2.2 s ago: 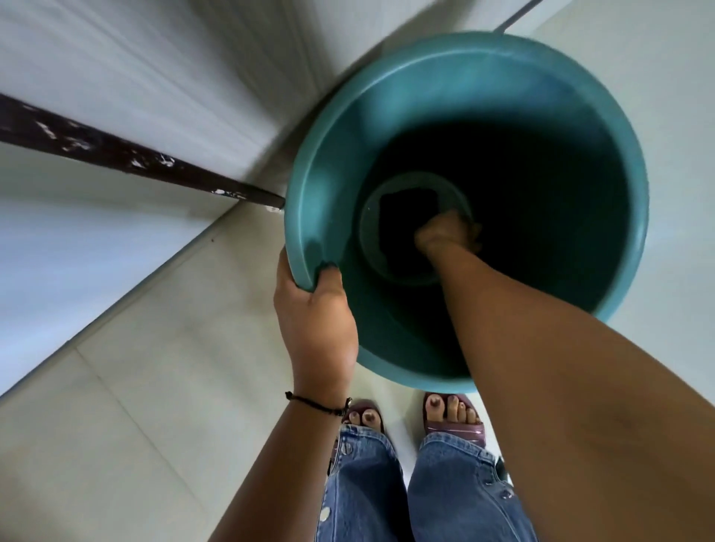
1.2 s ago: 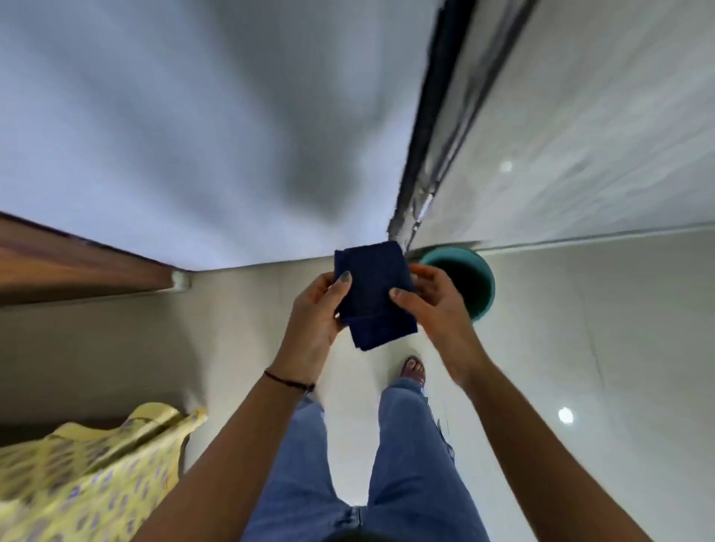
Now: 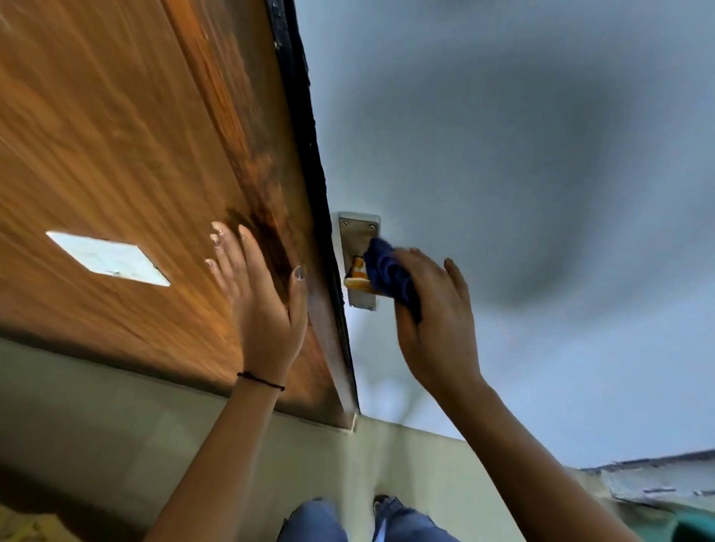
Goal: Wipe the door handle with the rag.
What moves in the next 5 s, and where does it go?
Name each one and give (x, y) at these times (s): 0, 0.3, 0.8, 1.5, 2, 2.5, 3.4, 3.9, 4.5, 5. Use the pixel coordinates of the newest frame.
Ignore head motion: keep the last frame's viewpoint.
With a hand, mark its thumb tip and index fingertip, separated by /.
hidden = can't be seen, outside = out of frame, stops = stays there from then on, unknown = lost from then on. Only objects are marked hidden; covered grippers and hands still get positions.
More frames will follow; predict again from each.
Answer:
dark blue rag: (390, 274) (367, 282) (364, 280) (373, 282) (419, 297) (407, 298) (344, 299) (377, 313) (343, 301) (352, 284)
left hand: (294, 264)/(237, 227) (303, 267)/(257, 219) (302, 271)/(258, 219) (299, 268)/(256, 219) (300, 270)/(256, 220) (294, 275)/(253, 223) (288, 273)/(255, 223) (294, 277)/(257, 227) (302, 276)/(261, 225) (302, 278)/(260, 227)
right hand: (407, 297)/(395, 256) (309, 291)/(333, 267) (337, 291)/(345, 259) (358, 294)/(374, 263) (417, 297)/(429, 271) (425, 293)/(418, 283) (353, 294)/(360, 289) (384, 303)/(402, 308) (339, 293)/(365, 273) (343, 287)/(357, 258)

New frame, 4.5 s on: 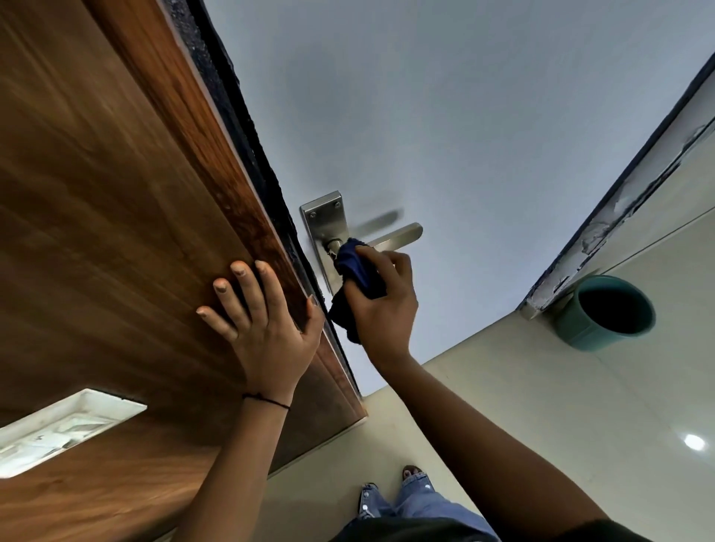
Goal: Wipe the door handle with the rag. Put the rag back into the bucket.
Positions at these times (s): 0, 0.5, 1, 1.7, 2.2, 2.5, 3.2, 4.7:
dark blue rag: (355, 285) (354, 265) (341, 273) (356, 274) (411, 269) (384, 277) (449, 326) outside
left hand: (304, 290)/(254, 259) (305, 291)/(255, 261) (307, 292)/(254, 260) (306, 292)/(257, 260) (306, 293)/(257, 260) (306, 294)/(257, 260) (420, 320)/(390, 266) outside
right hand: (346, 281)/(356, 249) (347, 273)/(342, 241) (331, 281)/(326, 258) (357, 264)/(366, 248) (418, 262)/(437, 247) (392, 270)/(405, 245) (458, 313)/(452, 297) outside

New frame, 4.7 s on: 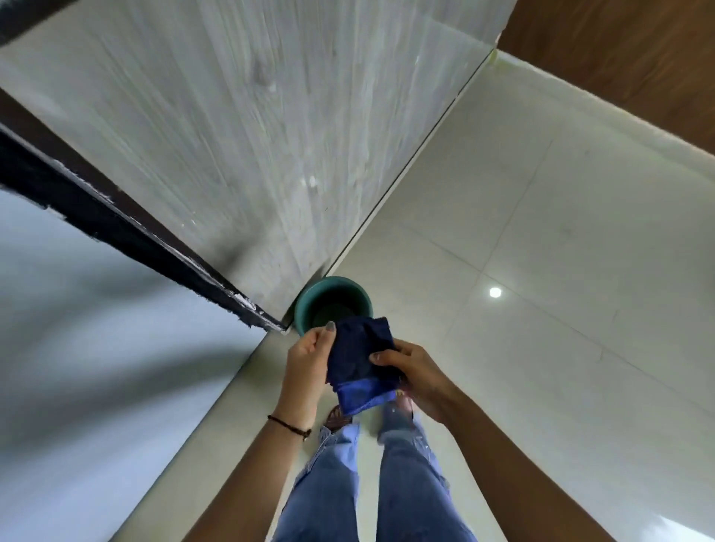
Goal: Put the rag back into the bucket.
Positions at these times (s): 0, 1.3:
dark blue rag: (362, 363) (328, 321)
left hand: (339, 324)/(347, 337) (327, 331)/(327, 327)
right hand: (369, 363)/(363, 347) (335, 320)/(336, 317)

